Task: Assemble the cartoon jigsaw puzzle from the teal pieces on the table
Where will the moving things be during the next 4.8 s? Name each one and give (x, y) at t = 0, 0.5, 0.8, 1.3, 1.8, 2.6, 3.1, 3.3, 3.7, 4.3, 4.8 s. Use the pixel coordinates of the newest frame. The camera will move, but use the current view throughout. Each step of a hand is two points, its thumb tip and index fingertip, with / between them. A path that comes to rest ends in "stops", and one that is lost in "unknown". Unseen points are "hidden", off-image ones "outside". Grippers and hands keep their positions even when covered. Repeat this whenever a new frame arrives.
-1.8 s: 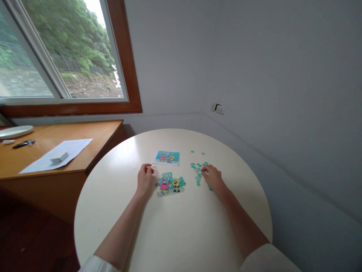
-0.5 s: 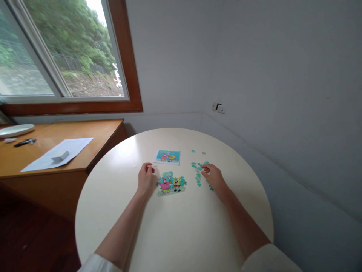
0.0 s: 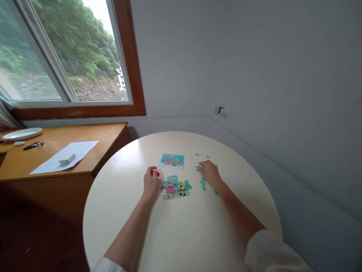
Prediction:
left hand: (155, 171)/(158, 169) (160, 171)/(162, 170) (172, 180)/(171, 173) (175, 185)/(176, 177) (173, 180)/(175, 178) (171, 178)/(173, 177) stops
right hand: (199, 166)/(198, 165) (198, 167)/(197, 168) (199, 170)/(196, 168) (204, 173)/(195, 170) (213, 169)/(205, 165) (227, 169)/(221, 165) (223, 184)/(223, 180) (223, 185)/(222, 182) (221, 185)/(221, 182) (214, 184)/(212, 181) (213, 183)/(212, 181)

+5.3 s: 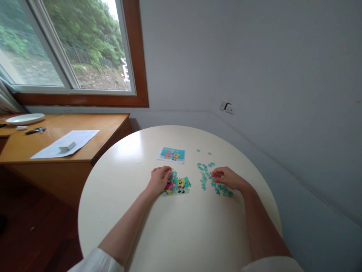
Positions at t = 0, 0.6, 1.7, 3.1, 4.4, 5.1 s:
small teal puzzle piece: (212, 176) (196, 165) (184, 175) stops
left hand: (170, 171)/(173, 170) (170, 172)/(173, 171) (178, 181)/(176, 171) (179, 184)/(176, 172) (159, 165)/(152, 172) (159, 165)/(152, 172)
right hand: (212, 181)/(212, 178) (196, 165)/(195, 163) (184, 174)/(182, 173) (189, 174)/(184, 178) (211, 170)/(208, 170) (201, 170)/(197, 165)

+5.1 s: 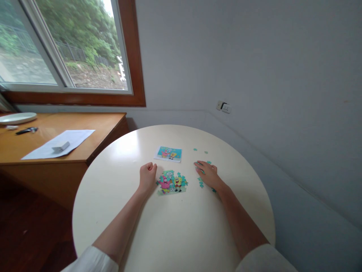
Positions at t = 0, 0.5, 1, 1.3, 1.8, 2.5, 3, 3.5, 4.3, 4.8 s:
small teal puzzle piece: (196, 163) (196, 163) (196, 163) (196, 163) (194, 168) (195, 169) (196, 162) (195, 162) (195, 164) (208, 162)
right hand: (198, 168)/(194, 164) (200, 166)/(195, 165) (199, 170)/(197, 170) (197, 168)/(193, 163) (194, 169)/(191, 168) (194, 169)/(193, 168) (197, 161)/(194, 161) (196, 162)/(194, 160) (196, 164)/(192, 162) (211, 162)/(207, 160)

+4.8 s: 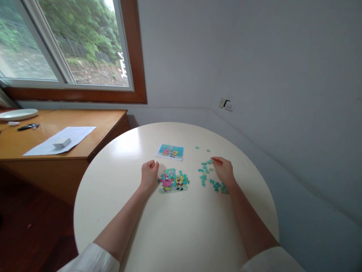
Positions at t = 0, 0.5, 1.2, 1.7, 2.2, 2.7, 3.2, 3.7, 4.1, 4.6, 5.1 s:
small teal puzzle piece: (204, 164) (204, 164) (204, 164) (204, 164) (205, 165) (205, 161) (187, 162) (179, 169) (179, 171) stops
left hand: (157, 163)/(150, 170) (157, 163)/(150, 170) (158, 163)/(150, 170) (158, 163)/(150, 170) (157, 163)/(150, 170) (158, 163)/(150, 170) (173, 168)/(170, 171) (178, 169)/(176, 172) (179, 171)/(177, 171) (177, 171)/(174, 172) (175, 170)/(173, 171)
right hand: (213, 161)/(210, 159) (218, 167)/(214, 166) (210, 166)/(203, 163) (207, 165)/(204, 163) (206, 166)/(205, 165) (205, 162)/(205, 161) (189, 163)/(189, 163) (177, 172)/(177, 164) (178, 170)/(177, 169) (179, 172)/(178, 170) (179, 173)/(177, 170)

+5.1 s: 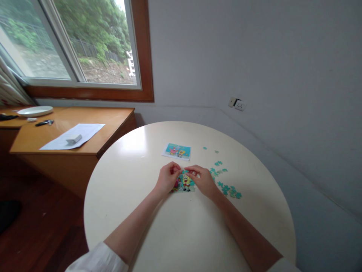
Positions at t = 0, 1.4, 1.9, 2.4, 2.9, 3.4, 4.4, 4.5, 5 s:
left hand: (182, 170)/(180, 171) (179, 168)/(177, 169) (177, 168)/(177, 169) (176, 168)/(175, 169) (175, 169)/(173, 170) (173, 170)/(171, 170) (172, 164)/(169, 167) (172, 164)/(169, 167) (170, 161)/(167, 168)
right hand: (186, 173)/(184, 170) (189, 172)/(185, 169) (191, 171)/(189, 168) (191, 171)/(188, 168) (193, 169)/(190, 167) stops

